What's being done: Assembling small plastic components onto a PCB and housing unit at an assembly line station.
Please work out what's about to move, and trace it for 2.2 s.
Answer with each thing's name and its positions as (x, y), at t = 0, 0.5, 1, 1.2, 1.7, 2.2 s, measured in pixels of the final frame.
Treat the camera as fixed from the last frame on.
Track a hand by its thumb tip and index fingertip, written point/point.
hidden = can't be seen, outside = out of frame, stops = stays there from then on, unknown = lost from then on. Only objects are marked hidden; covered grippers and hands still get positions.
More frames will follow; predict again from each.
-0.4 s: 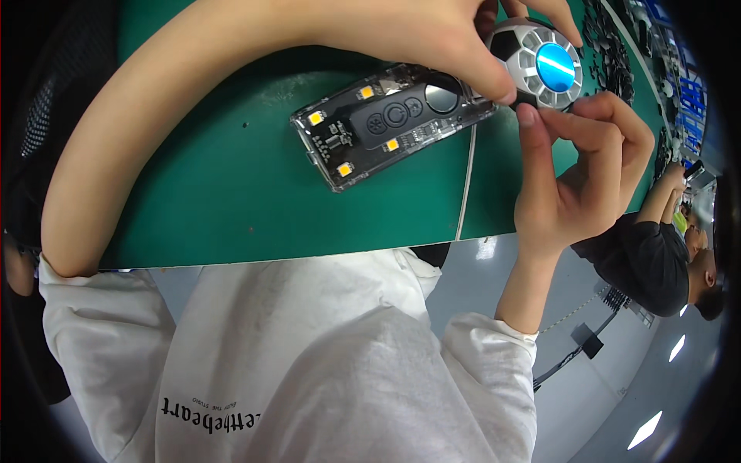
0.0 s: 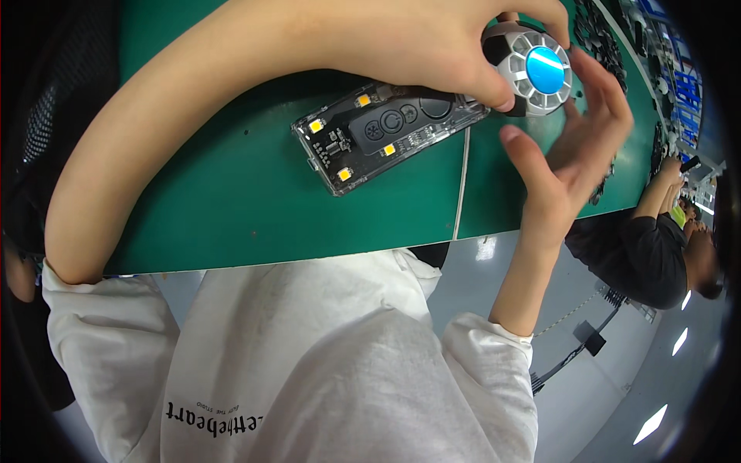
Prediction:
soccer-ball microphone with clear handle: (428, 113) (439, 106) (479, 41) outside hidden hidden
white ball-head microphone with clear handle: hidden hidden hidden hidden outside (614, 43)
left hand: (510, 95)/(497, 38) (501, 105)/(499, 59) (473, 25)/outside outside outside (440, 36)/(472, 25)
right hand: (510, 128)/(571, 60) (486, 103)/(502, 38) (450, 105)/(480, 44) (409, 71)/(412, 22) outside (460, 119)/(471, 46)

